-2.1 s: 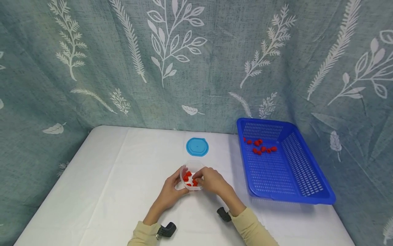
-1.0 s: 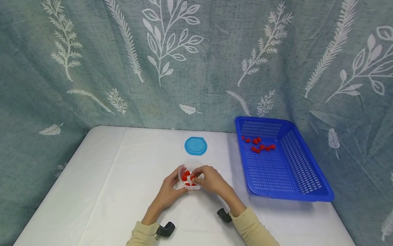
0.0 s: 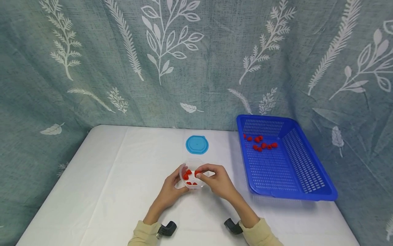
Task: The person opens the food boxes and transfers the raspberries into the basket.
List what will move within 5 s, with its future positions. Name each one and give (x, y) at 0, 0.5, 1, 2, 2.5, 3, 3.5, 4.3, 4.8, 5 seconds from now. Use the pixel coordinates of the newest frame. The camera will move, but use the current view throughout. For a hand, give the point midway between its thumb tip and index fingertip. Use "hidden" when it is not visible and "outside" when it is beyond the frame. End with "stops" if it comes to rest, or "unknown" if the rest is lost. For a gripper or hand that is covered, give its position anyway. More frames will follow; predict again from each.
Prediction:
red raspberry: (197, 173) (214, 161) (247, 128) (257, 133) (250, 140) (249, 144) stops
right hand: (201, 172) (218, 160) (250, 128) (259, 132) (254, 140) (253, 143) (251, 131) (221, 141) (202, 169) (199, 173)

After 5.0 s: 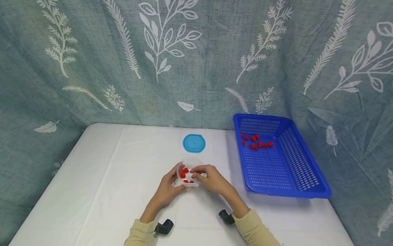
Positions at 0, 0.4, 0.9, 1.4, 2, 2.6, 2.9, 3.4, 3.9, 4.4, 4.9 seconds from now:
red raspberry: (192, 182) (192, 182) (192, 182) (190, 181) (190, 181) (194, 171) (200, 164) (219, 151) (244, 130) (251, 127) (251, 143)
right hand: (196, 172) (194, 174) (196, 179) (195, 179) (194, 176) (198, 168) (203, 163) (220, 151) (245, 129) (251, 128) (253, 145)

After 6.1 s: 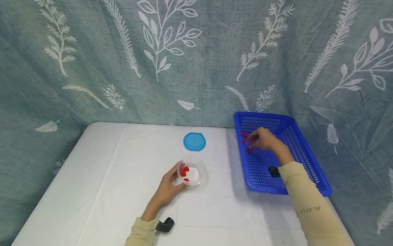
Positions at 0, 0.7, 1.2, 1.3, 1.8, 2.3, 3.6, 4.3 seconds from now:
red raspberry: (186, 180) (186, 180) (186, 180) (186, 180) (186, 180) (187, 180) (192, 175) (201, 171)
right hand: (252, 143) (225, 153) (198, 171) (196, 172) (193, 175) (192, 175) (193, 175) (202, 171)

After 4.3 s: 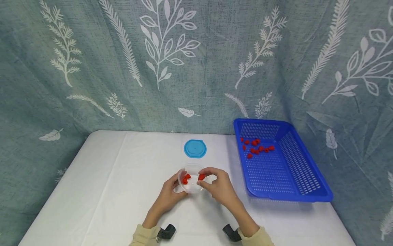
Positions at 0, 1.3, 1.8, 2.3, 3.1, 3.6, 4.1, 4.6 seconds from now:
red raspberry: (201, 177) (259, 138) (267, 149) (264, 156) stops
right hand: (203, 177) (260, 140) (266, 149) (265, 157) (266, 151) (252, 134) (219, 152) (196, 172)

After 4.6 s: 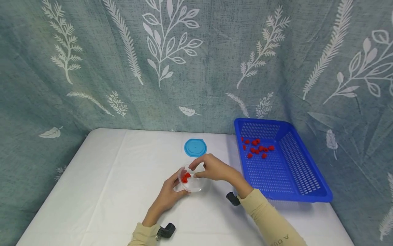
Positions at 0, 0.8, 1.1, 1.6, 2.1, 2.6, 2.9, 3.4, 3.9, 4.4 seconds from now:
red raspberry: (187, 175) (187, 175) (187, 175) (187, 176) (187, 178) (189, 179) (190, 178) (190, 174) (195, 164) (210, 153)
right hand: (197, 171) (196, 173) (194, 174) (194, 175) (193, 175) (194, 177) (193, 178) (192, 175) (197, 165) (211, 153)

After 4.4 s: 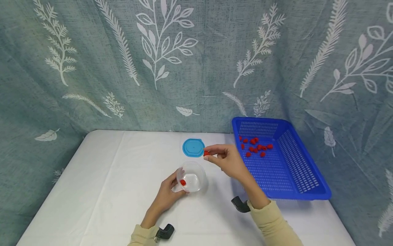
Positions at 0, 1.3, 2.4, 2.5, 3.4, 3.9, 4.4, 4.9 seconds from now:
red raspberry: (207, 153) (268, 132) (271, 148) (272, 148) (280, 155) stops
right hand: (208, 153) (268, 132) (271, 147) (269, 144) (218, 153) (195, 168) (191, 175) (188, 180)

